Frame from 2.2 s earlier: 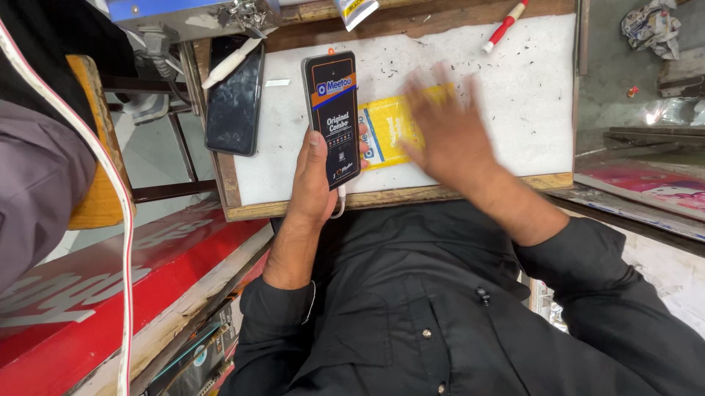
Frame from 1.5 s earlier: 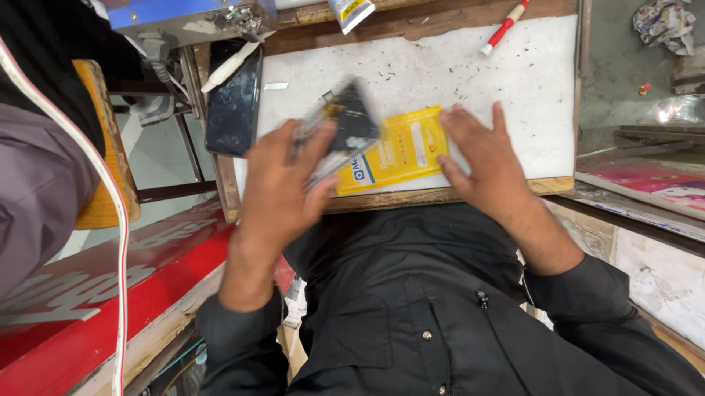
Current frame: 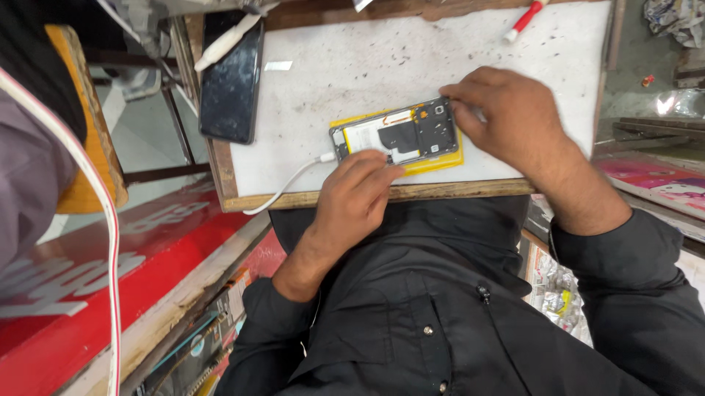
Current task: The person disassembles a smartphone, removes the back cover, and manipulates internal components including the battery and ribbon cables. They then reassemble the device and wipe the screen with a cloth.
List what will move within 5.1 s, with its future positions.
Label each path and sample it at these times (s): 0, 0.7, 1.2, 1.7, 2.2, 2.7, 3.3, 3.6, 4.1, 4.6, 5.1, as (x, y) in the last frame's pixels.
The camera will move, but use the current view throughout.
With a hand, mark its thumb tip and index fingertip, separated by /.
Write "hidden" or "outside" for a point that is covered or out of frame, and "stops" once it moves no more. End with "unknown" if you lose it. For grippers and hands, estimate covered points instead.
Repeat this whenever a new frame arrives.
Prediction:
left hand: (380, 180)/(394, 165) (382, 173)/(396, 150) (387, 172)/(399, 152) (388, 173)/(401, 154) (388, 173)/(401, 153) (388, 173)/(401, 153) (389, 172)/(401, 154) (388, 172)/(402, 154) (387, 173)/(400, 154) (388, 174)/(399, 156) (369, 147)/(358, 86)

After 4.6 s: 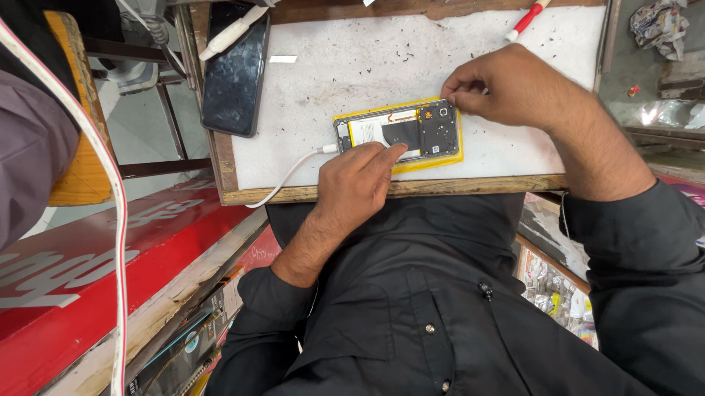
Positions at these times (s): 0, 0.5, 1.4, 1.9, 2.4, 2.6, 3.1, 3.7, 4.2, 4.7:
left hand: (389, 165)/(402, 147) (371, 138)/(363, 74) (382, 170)/(380, 87) stops
right hand: (456, 101)/(448, 91) (461, 100)/(452, 83) (467, 98)/(456, 84) (468, 140)/(471, 129) (464, 137)/(455, 84) (467, 138)/(458, 87) (466, 136)/(458, 89) (464, 130)/(462, 87) (460, 124)/(460, 88) (462, 130)/(460, 90)

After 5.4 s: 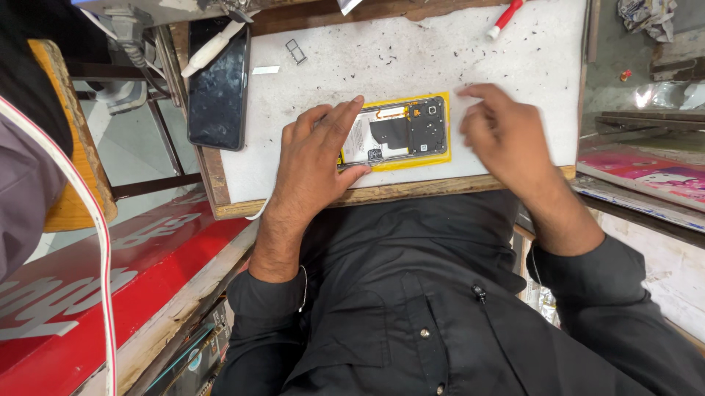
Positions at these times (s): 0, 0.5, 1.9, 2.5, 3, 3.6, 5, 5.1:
white charging cable: (258, 213) (258, 213) (258, 213) (258, 213) (258, 213) (264, 178) (225, 178) (225, 178)
left hand: (370, 177)/(359, 99) (370, 177)/(359, 102) (371, 178)/(358, 100) (326, 155)/(291, 102) (275, 193)/(259, 181) (235, 203)/(226, 196) (360, 186)/(343, 127) (362, 177)/(355, 113)
right hand: (475, 116)/(464, 97) (455, 158)/(448, 132) (448, 130)/(439, 93) (502, 91)/(478, 74) (541, 123)/(520, 131) (533, 114)/(525, 112) (442, 177)/(458, 118) (442, 175)/(456, 115)

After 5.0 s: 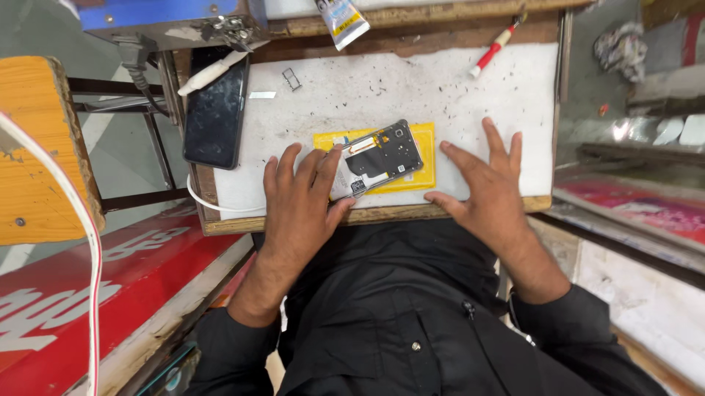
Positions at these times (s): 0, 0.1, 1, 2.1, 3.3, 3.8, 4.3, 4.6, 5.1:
smartphone with exposed back: (367, 162) (374, 159) (376, 152) (364, 159) (381, 163) (383, 166) (388, 163) stops
red and white precision screwdriver: (496, 47) (496, 47) (496, 47) (496, 47) (546, 52) (488, 83) (429, 71) (560, 45) (537, 28)
left hand: (352, 206)/(339, 150) (355, 197)/(350, 138) (315, 129)/(307, 92) (341, 196)/(349, 130) (362, 198)/(369, 133) (360, 201)/(368, 134) (367, 198)/(378, 131) (369, 197)/(379, 139) (368, 200)/(375, 139)
right hand: (430, 200)/(445, 146) (430, 198)/(442, 144) (505, 146)/(506, 130) (435, 146)/(449, 86) (537, 61)/(539, 47) (485, 78)/(468, 93) (428, 63)/(411, 77) (559, 24)/(538, 31) (546, 10)/(518, 15)

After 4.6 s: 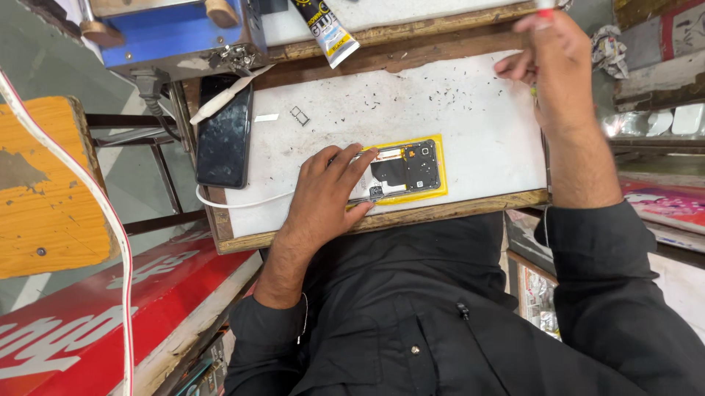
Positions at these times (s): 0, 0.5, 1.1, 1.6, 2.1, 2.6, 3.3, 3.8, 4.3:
red and white precision screwdriver: (542, 44) (516, 31) (489, 45) (445, 63) (476, 71) (484, 74) stops
left hand: (370, 208)/(373, 150) (369, 210)/(369, 151) (373, 215)/(368, 162) (289, 143)/(280, 122) (273, 131)/(266, 114) (304, 132)/(297, 113) (357, 218)/(328, 154) (387, 215)/(379, 154) (363, 219)/(342, 159)
right hand: (537, 24)/(518, 33) (520, 14)/(494, 21) (488, 34)/(473, 33) (435, 72)/(435, 49) (499, 96)/(491, 71) (475, 155)/(467, 147) (426, 206)/(432, 138) (427, 207)/(432, 143) (427, 205)/(436, 144)

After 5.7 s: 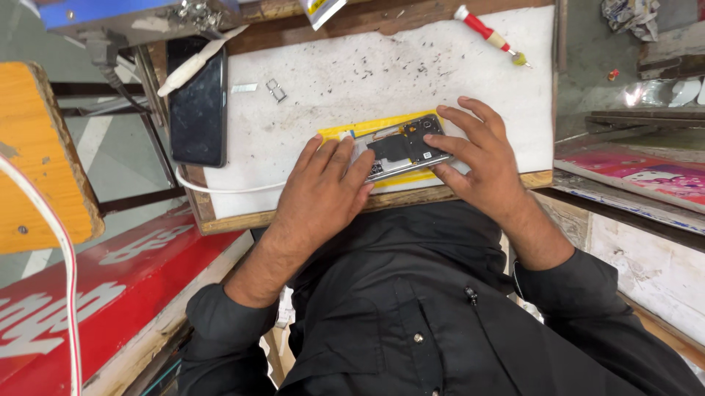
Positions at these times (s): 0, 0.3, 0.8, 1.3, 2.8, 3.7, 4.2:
smartphone with exposed back: (391, 152) (392, 152) (386, 155) (383, 150) (365, 157) (380, 150) (381, 152)
small SIM card tray: (275, 90) (275, 90) (287, 93) (274, 70) hidden hidden hidden
left hand: (368, 187)/(368, 150) (346, 163)/(356, 148) (293, 101)/(286, 77) (266, 78)/(269, 57) (432, 156)/(445, 132) (431, 150)/(438, 136) (426, 162)/(432, 138)
right hand: (441, 164)/(429, 138) (439, 153)/(432, 137) (420, 158)/(427, 142) (421, 155)/(426, 137) (423, 144)/(421, 130) stops

